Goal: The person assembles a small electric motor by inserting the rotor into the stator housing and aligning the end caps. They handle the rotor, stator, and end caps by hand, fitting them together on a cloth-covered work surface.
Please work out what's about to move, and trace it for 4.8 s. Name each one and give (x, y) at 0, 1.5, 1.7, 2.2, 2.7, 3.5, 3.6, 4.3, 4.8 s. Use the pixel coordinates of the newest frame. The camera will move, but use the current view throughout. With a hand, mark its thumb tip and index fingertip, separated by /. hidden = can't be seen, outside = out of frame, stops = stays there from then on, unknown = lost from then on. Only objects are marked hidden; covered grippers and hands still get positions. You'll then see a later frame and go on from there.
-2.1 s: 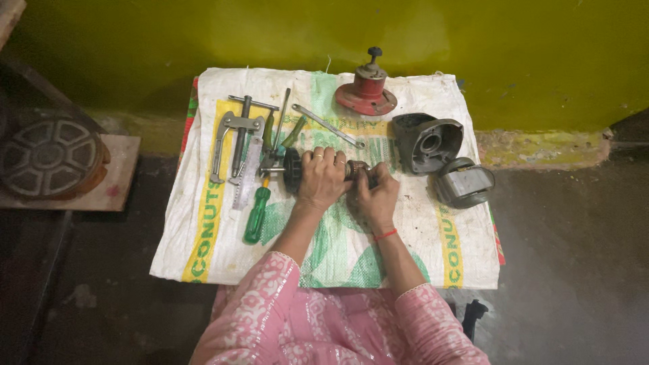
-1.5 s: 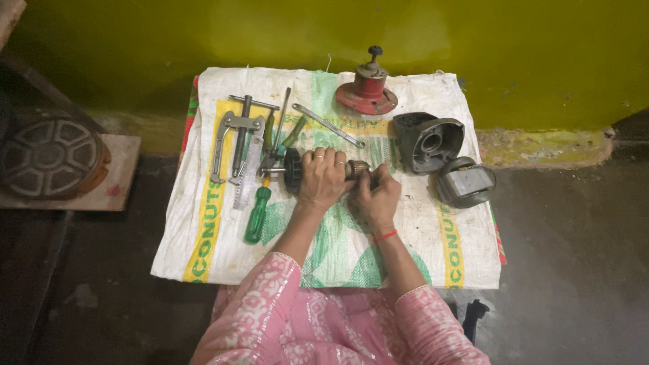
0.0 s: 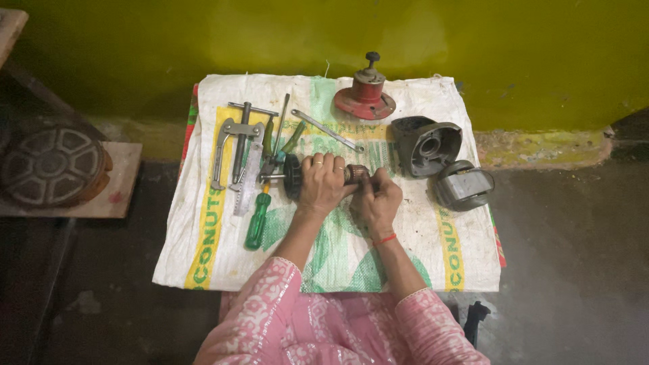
right hand: (364, 174)/(371, 185) (362, 171)/(373, 179) (366, 167)/(374, 175) (365, 168)/(373, 178) (360, 173)/(368, 183) (360, 171)/(369, 179) (361, 170)/(369, 179) (361, 170)/(370, 179) (375, 166)/(378, 174)

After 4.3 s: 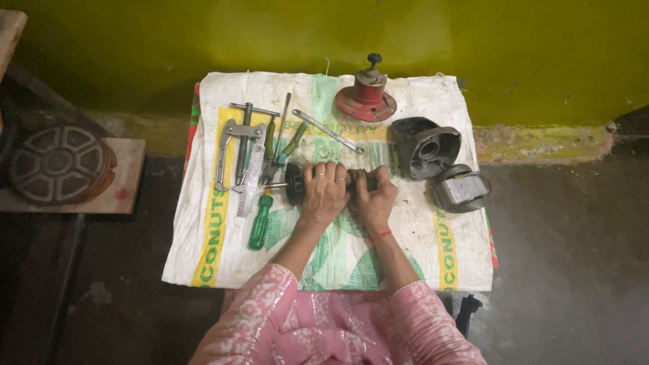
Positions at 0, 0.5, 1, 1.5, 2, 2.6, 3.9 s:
brown sandpaper strip: (365, 179) (378, 178) (379, 180) (372, 184) stops
right hand: (361, 172)/(370, 181) (374, 169)/(378, 176) (375, 171)/(378, 179) (366, 176)/(376, 183) stops

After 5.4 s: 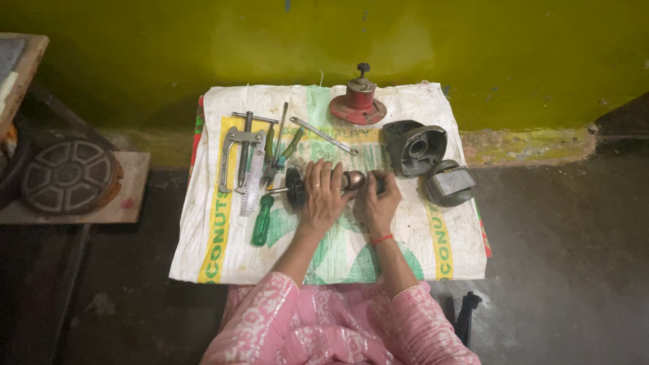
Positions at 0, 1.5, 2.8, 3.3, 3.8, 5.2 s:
motor rotor with fan and copper commutator: (318, 186) (317, 171) (318, 181) (317, 181) (318, 180) (293, 176)
dark grey motor housing: (414, 148) (414, 148) (414, 148) (414, 144) (406, 145) (379, 155)
left hand: (352, 196)/(337, 163) (360, 190)/(331, 159) (345, 192)/(333, 160) (344, 193)/(331, 164) (345, 191)/(331, 163) (304, 196)/(290, 175)
right hand: (370, 175)/(372, 175) (370, 177)/(370, 166) (368, 186)/(371, 179) (387, 153)/(453, 116) (390, 150)/(442, 111) (365, 174)/(420, 133)

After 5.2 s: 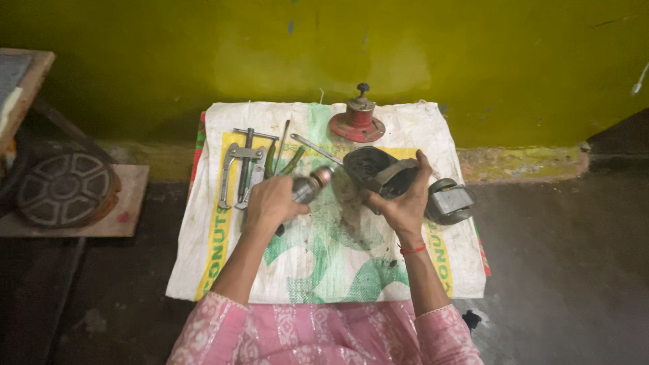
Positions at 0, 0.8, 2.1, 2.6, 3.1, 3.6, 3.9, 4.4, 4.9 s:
motor rotor with fan and copper commutator: (296, 194) (357, 193) (377, 192) (386, 192) stops
dark grey motor housing: (381, 174) (326, 184) (328, 189) (332, 188) (336, 173) stops
left hand: (307, 214)/(293, 192) (369, 213)/(361, 208) (348, 208)/(289, 195) (336, 209)/(313, 180) (320, 210)/(305, 170) (329, 209)/(311, 172) (336, 205)/(313, 168) (337, 207)/(313, 166) (334, 191)/(320, 165)
right hand: (368, 193)/(421, 153) (373, 226)/(388, 189) (376, 183)/(381, 164) (371, 190)/(365, 171) (369, 195)/(372, 183) (375, 204)/(375, 190) (380, 203)/(376, 187) (376, 201)/(378, 189) (374, 201)/(378, 190)

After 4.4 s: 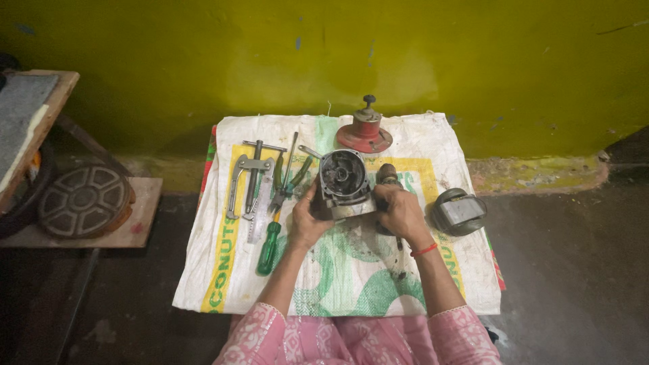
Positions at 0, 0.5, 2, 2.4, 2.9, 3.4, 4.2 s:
motor rotor with fan and copper commutator: (390, 200) (390, 200) (388, 197) (389, 198) (385, 200) (382, 199) (384, 188)
dark grey motor housing: (345, 184) (342, 183) (332, 181) stops
left hand: (341, 217)/(317, 176) (336, 200)/(323, 175) (315, 183)/(304, 178) (322, 184)/(305, 177) stops
right hand: (379, 211)/(381, 199) (378, 210)/(381, 199) (371, 211)/(408, 201) (377, 221)/(412, 206) (375, 228)/(411, 207) (374, 226)/(409, 202) (381, 202)/(418, 185)

